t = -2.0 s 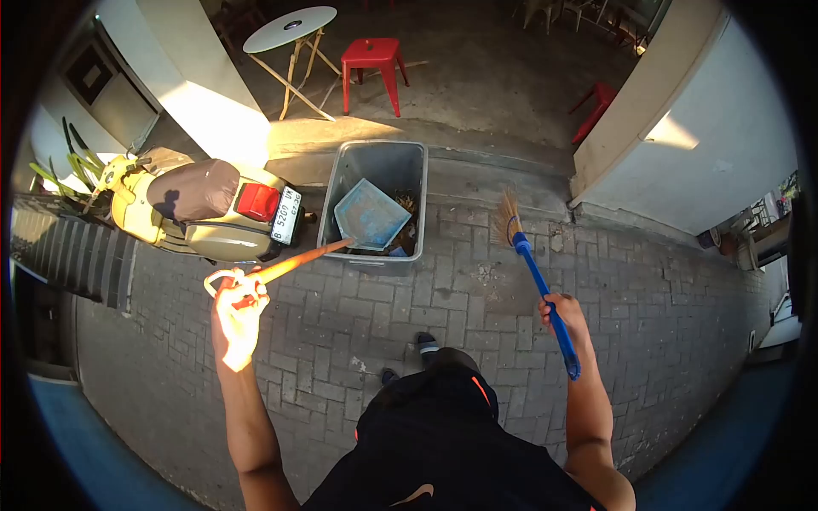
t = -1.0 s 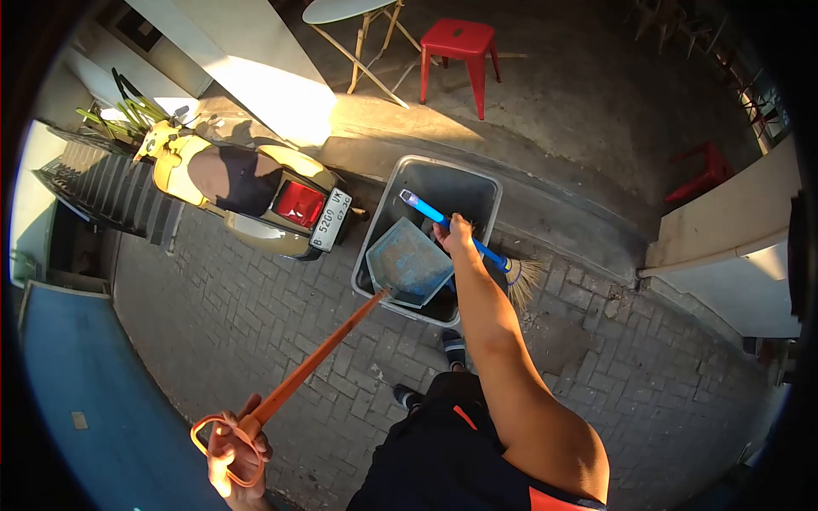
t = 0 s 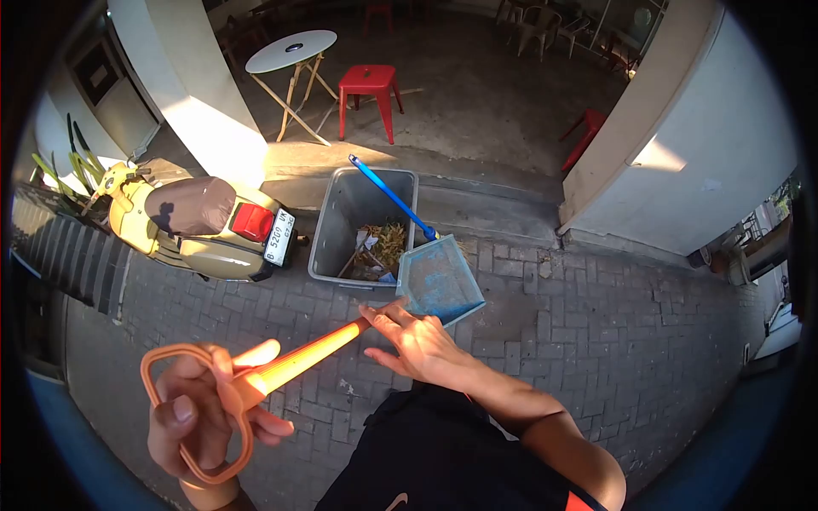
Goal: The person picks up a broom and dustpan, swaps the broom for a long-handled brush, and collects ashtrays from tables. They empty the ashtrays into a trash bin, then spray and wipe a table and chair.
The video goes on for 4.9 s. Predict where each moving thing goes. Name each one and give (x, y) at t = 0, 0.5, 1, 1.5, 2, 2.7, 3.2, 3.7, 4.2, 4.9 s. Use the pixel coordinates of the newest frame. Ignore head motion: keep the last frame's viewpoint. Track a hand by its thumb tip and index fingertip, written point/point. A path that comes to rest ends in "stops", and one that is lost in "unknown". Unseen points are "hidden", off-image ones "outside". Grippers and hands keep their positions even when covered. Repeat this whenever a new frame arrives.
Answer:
blue dustpan with long orange handle: (432, 284) (535, 188) (453, 24) (189, 182) (147, 425) (106, 426) (74, 386) (60, 396) (50, 363) (42, 348)
left hand: (176, 398)/(223, 369) (488, 167)/(491, 173) (368, 91)/(380, 83) outside (166, 478)/(163, 473) (115, 461)/(116, 461) (77, 412)/(77, 411) (60, 402)/(60, 402) (50, 373)/(50, 372) (41, 351)/(41, 351)
right hand: (374, 347)/(370, 309) (490, 212)/(498, 200) (420, 89)/(431, 85) (227, 445)/(223, 430) (188, 456)/(185, 454) (135, 457)/(134, 457) (92, 411)/(90, 409) (73, 405)/(71, 404) (58, 374)/(57, 372) (48, 355)/(47, 353)

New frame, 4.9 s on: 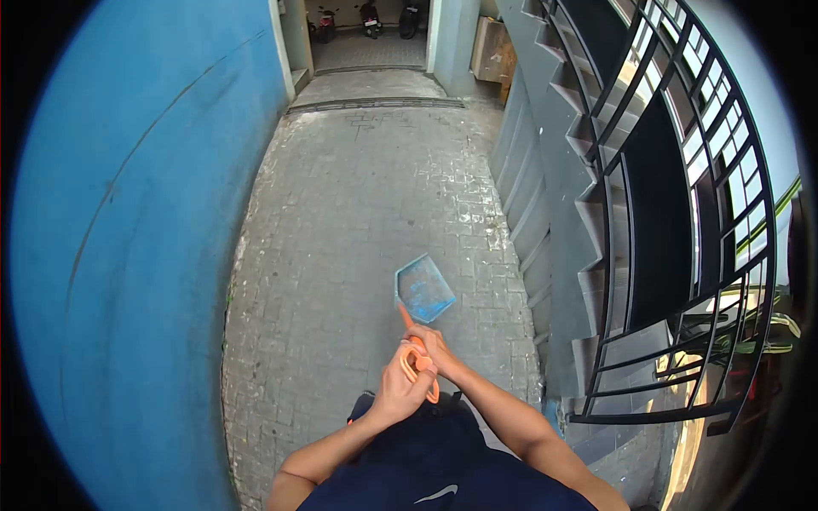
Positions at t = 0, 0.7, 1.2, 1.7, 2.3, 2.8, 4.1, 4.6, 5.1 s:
blue dustpan with long orange handle: (422, 291) (444, 87) (445, 43) (460, 36) (459, 27) (461, 29) (418, 63) (388, 93) (358, 164)
blue brush with long white handle: hidden hidden hidden outside outside outside (377, 74) (328, 86) (298, 142)
left hand: (427, 367)/(423, 354) (430, 86)/(429, 85) (431, 45)/(431, 46) (445, 30)/(445, 31) (448, 27)/(448, 28) (449, 27)/(448, 29) (435, 55)/(434, 57) (404, 89)/(403, 92) (389, 154)/(390, 158)
right hand: (408, 355)/(411, 338) (424, 118)/(423, 112) (445, 67)/(448, 66) (448, 48)/(447, 46) (480, 20)/(482, 19) (501, 12)/(507, 13) (361, 78)/(355, 80) (326, 103)/(326, 101) (300, 166)/(301, 164)

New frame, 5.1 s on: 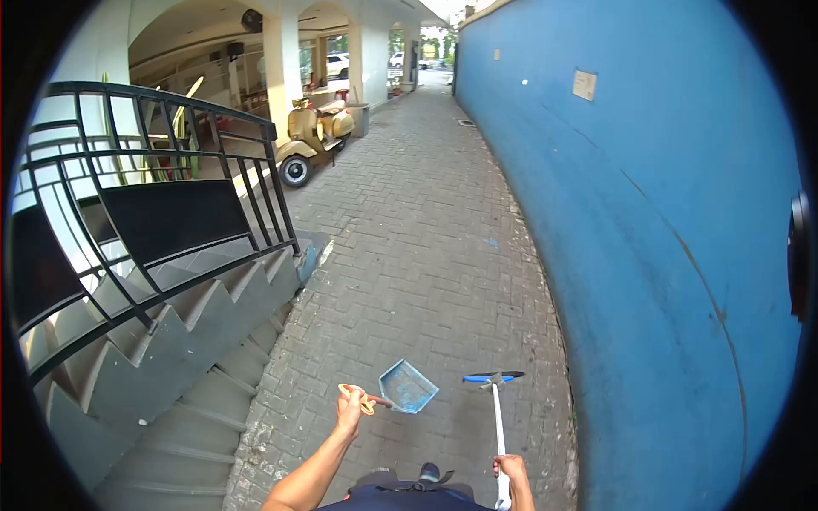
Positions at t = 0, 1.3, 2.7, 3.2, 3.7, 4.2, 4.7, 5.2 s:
blue dustpan with long orange handle: (405, 388) (344, 121) (242, 111) (228, 105) (218, 100) (228, 98) (240, 93) (250, 86)
blue brush with long white handle: (498, 424) (361, 137) (254, 113) (241, 107) (234, 101) (242, 97) (252, 90) (263, 88)
left hand: (360, 391)/(360, 392) (330, 152)/(329, 153) (235, 123)/(234, 125) (215, 112)/(215, 113) (210, 109)/(210, 111) (217, 104)/(217, 106) (227, 98)/(228, 99) (245, 91)/(245, 92)
right hand: (495, 457)/(494, 461) (381, 154)/(381, 155) (265, 118)/(265, 118) (246, 112)/(246, 112) (238, 103)/(238, 104) (244, 100)/(243, 100) (252, 93)/(252, 93) (262, 90)/(262, 91)

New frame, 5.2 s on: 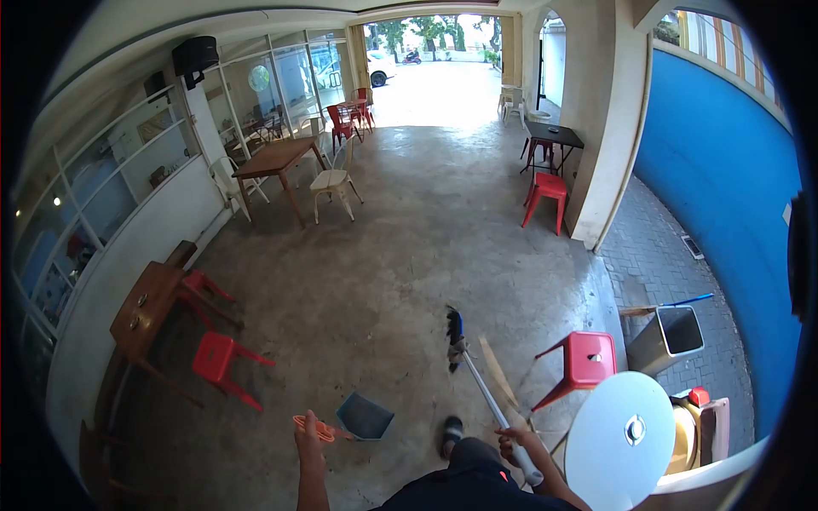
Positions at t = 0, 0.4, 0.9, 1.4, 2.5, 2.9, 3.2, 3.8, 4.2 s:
blue dustpan with long orange handle: (363, 419) (371, 313) (386, 254) (433, 199) (486, 164) (510, 178) stops
blue brush with long white handle: (484, 390) (469, 282) (452, 195) (464, 163) (508, 128) (517, 147) (523, 150) (516, 150) (516, 150)
left hand: (307, 412)/(314, 419) (310, 273)/(316, 280) (368, 183)/(368, 186) (417, 134)/(417, 136) (498, 116)/(497, 116) (517, 130)/(517, 130) (523, 128)/(525, 128) (474, 128)/(472, 129) (443, 128)/(441, 130)
right hand: (503, 430)/(498, 433) (471, 267)/(471, 270) (452, 177)/(451, 180) (464, 142)/(462, 146) (509, 106)/(512, 109) (524, 127)/(524, 130) (529, 131)/(530, 134) (553, 131)/(552, 132) (559, 134)/(559, 133)

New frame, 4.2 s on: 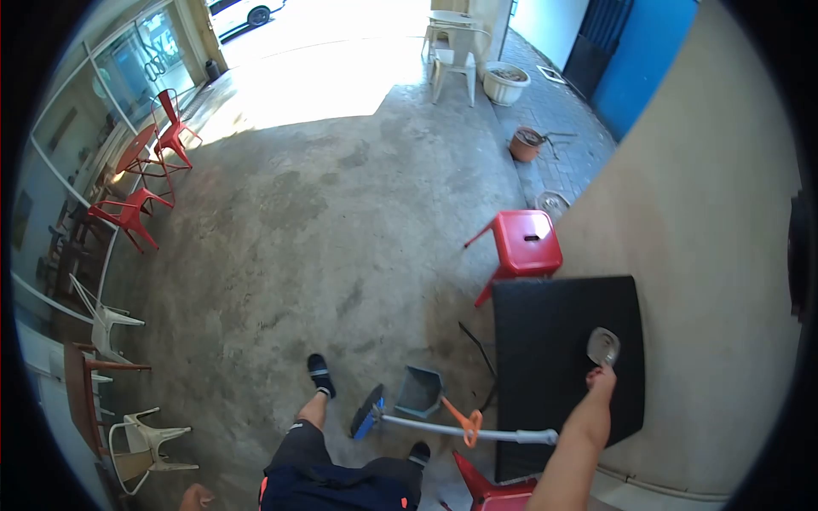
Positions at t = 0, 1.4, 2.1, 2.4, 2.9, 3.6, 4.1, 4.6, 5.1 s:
square metal ashtray: (603, 346) (397, 30) (391, 11) (398, 4) outside outside (343, 9) (292, 27) (263, 54)
square metal ashtray with cigarette butts: hidden (465, 16) (465, 16) (465, 16) (465, 16) (438, 7) outside (291, 26) (262, 54)
left hand: (211, 497)/(211, 499) (292, 138)/(291, 144) (387, 7)/(393, 10) (393, 2)/(397, 4) outside outside/(387, 0) (337, 10)/(339, 10) (287, 30)/(287, 31) (266, 56)/(260, 58)
right hand: (603, 360)/(603, 365) (403, 31)/(404, 33) (397, 10)/(397, 13) (420, 5)/(420, 8) (461, 15)/(459, 16) (441, 8)/(441, 8) outside (295, 22)/(296, 24) (231, 67)/(234, 66)

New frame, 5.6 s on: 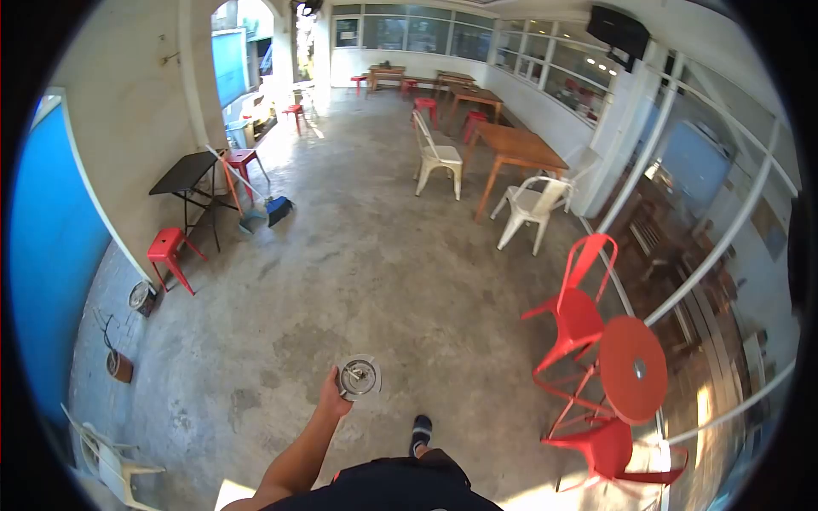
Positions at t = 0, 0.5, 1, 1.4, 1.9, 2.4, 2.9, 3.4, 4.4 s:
square metal ashtray: (358, 378) (354, 247) (394, 150) (371, 117) (381, 98) (394, 88) (420, 82) (436, 79) (441, 75)
square metal ashtray with cigarette butts: (359, 376) (355, 243) (394, 145) (372, 114) (381, 96) (395, 86) (421, 80) (436, 78) (441, 75)
left hand: (335, 367)/(353, 363) (334, 243)/(345, 237) (382, 143)/(390, 145) (361, 111)/(368, 115) (375, 93)/(382, 98) (390, 84)/(394, 87) (418, 79)/(421, 81) (433, 77)/(436, 79) (438, 73)/(440, 75)
right hand: (481, 490)/(481, 493) (421, 205)/(421, 210) (402, 141)/(403, 146) (376, 111)/(376, 109) (386, 91)/(387, 91) (399, 83)/(400, 83) (424, 78)/(426, 79) (444, 79)/(444, 82) (475, 92)/(474, 93)

